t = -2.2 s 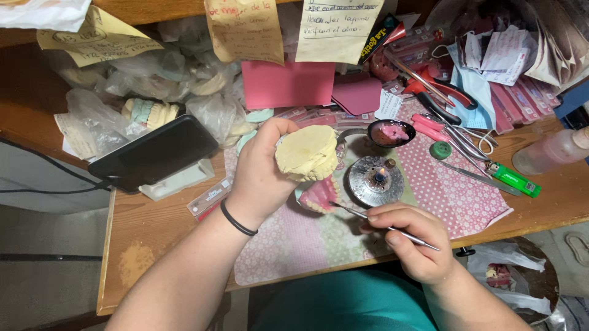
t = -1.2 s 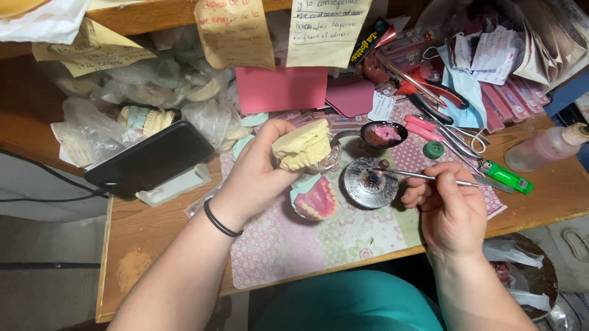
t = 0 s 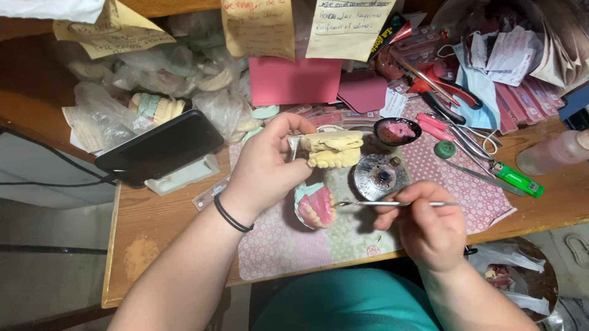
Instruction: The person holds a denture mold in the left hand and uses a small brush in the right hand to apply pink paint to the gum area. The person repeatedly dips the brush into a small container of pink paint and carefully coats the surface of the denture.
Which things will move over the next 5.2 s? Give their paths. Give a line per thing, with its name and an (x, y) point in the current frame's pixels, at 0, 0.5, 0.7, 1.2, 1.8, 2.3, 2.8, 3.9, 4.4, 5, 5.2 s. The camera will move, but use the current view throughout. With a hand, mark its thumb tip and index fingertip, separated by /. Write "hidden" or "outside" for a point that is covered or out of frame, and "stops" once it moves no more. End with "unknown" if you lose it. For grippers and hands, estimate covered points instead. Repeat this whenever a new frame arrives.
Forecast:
thin metal brush-like dental tool: (397, 204) (389, 216) (386, 214) (456, 152) (400, 201) (389, 208) (388, 210) (387, 210) (422, 194) (434, 182) (434, 183)
left hand: (303, 167)/(313, 132) (305, 165)/(312, 140) (303, 167)/(311, 140) (307, 165)/(312, 140) (300, 170)/(313, 137) (299, 171)/(312, 139) (299, 172)/(313, 140) (301, 171)/(314, 140) (308, 169)/(313, 139) (317, 168)/(316, 134) (322, 166)/(315, 133)
right hand: (421, 202)/(402, 199) (404, 220)/(390, 215) (405, 220)/(390, 214) (472, 148)/(456, 147) (422, 200)/(402, 195) (403, 214)/(386, 208) (401, 218)/(385, 210) (397, 217)/(382, 210) (432, 196)/(406, 188) (449, 175)/(431, 178) (447, 176)/(431, 178)

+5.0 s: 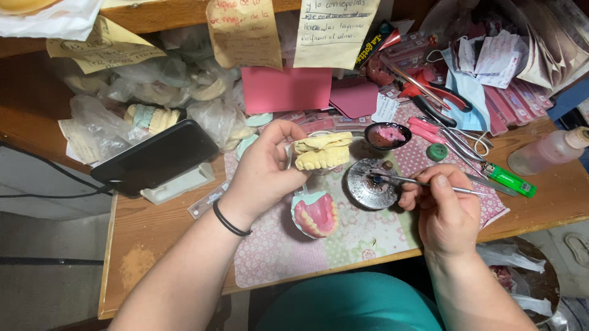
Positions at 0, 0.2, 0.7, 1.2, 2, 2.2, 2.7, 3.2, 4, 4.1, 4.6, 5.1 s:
thin metal brush-like dental tool: (426, 184) (427, 185) (430, 185) (431, 186) (435, 188) (436, 188) (386, 219) (377, 223) stops
left hand: (310, 173)/(308, 139) (314, 170)/(307, 138) (317, 168)/(304, 140) (314, 166)/(304, 140) (314, 166)/(305, 142) (314, 166)/(305, 143) (310, 170)/(306, 141) (309, 170)/(308, 151) (311, 172)/(309, 152) (311, 174)/(310, 153) (310, 173)/(311, 146) (314, 174)/(312, 154)
right hand: (440, 176)/(423, 179) (439, 178)/(424, 179) (443, 177)/(427, 179) (443, 181)/(429, 181) (444, 181)/(431, 181) (444, 181)/(431, 181) (392, 228)/(377, 218) (385, 230)/(367, 223) (381, 233)/(364, 226) (382, 228)/(367, 219) (379, 228)/(364, 218) (378, 231)/(363, 221)

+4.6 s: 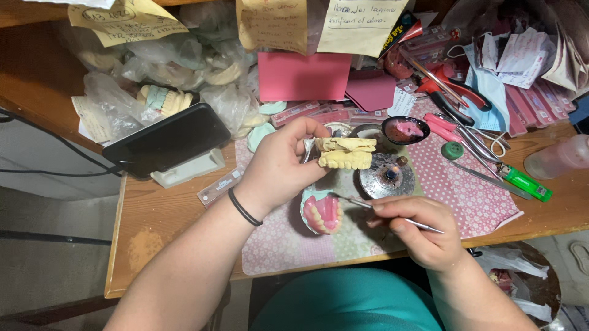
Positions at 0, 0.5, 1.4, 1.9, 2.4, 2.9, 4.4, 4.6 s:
thin metal brush-like dental tool: (387, 213) (386, 218) (390, 219) (391, 223) (397, 230) (401, 232) (387, 218) (385, 220)
right hand: (393, 224)/(376, 213) (391, 227)/(376, 216) (400, 227)/(382, 216) (400, 233)/(380, 222) (408, 239)/(388, 230) (411, 242)/(393, 235) (394, 229)/(380, 217) (392, 236)/(377, 220)

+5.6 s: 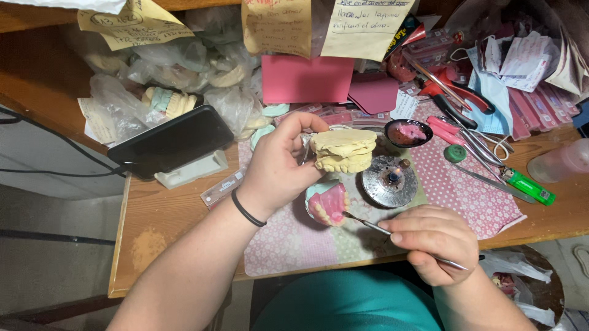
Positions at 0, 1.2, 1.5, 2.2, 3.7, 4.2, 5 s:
thin metal brush-like dental tool: (404, 241) (472, 180) (467, 164) (408, 224) (409, 236) (412, 235) (456, 191)
left hand: (329, 166)/(325, 133) (336, 165)/(316, 122) (341, 175)/(325, 123) (339, 173)/(325, 127) (338, 175)/(325, 126) (337, 168)/(325, 125) (343, 165)/(326, 122)
right hand: (414, 256)/(392, 239) (477, 176)/(463, 171) (485, 161)/(467, 159) (420, 236)/(403, 224) (423, 257)/(399, 234) (429, 256)/(404, 235) (467, 184)/(453, 188)

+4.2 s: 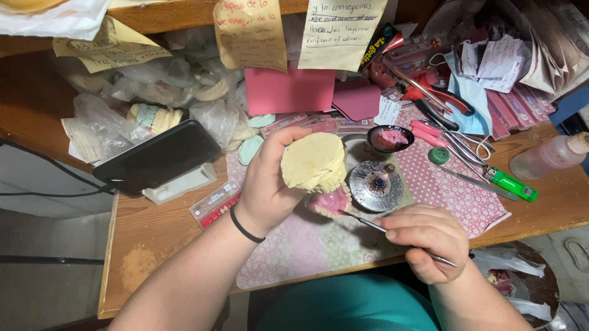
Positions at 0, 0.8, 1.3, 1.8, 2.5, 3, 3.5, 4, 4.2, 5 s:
thin metal brush-like dental tool: (397, 238) (438, 192) (441, 196) (404, 228) (407, 223) (407, 224) (408, 225) (447, 166) (445, 164) (398, 207)
right hand: (413, 258)/(390, 238) (448, 185)/(436, 189) (448, 187)/(436, 191) (411, 239)/(390, 226) (408, 231)/(390, 220) (411, 232)/(397, 225) (410, 234)/(399, 226) (457, 160)/(444, 158) (455, 157)/(443, 157) (410, 212)/(395, 205)

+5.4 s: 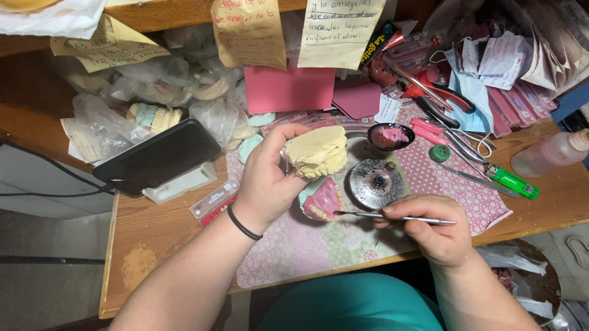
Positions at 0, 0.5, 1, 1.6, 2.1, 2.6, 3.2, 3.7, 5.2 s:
thin metal brush-like dental tool: (395, 217) (386, 214) (384, 218) (389, 230) (391, 232) (444, 164) (442, 180) (386, 213) (447, 163)
left hand: (321, 165)/(307, 133) (321, 168)/(310, 134) (323, 167)/(310, 134) (316, 172)/(303, 132) (314, 170)/(298, 135) (320, 172)/(291, 129) (322, 172)/(300, 141) stops
right hand: (407, 229)/(387, 217) (390, 226)/(377, 213) (387, 231)/(372, 214) (401, 249)/(383, 226) (402, 253)/(383, 230) (450, 164)/(442, 158) (453, 186)/(444, 176) (388, 225)/(379, 209) (460, 164)/(445, 159)

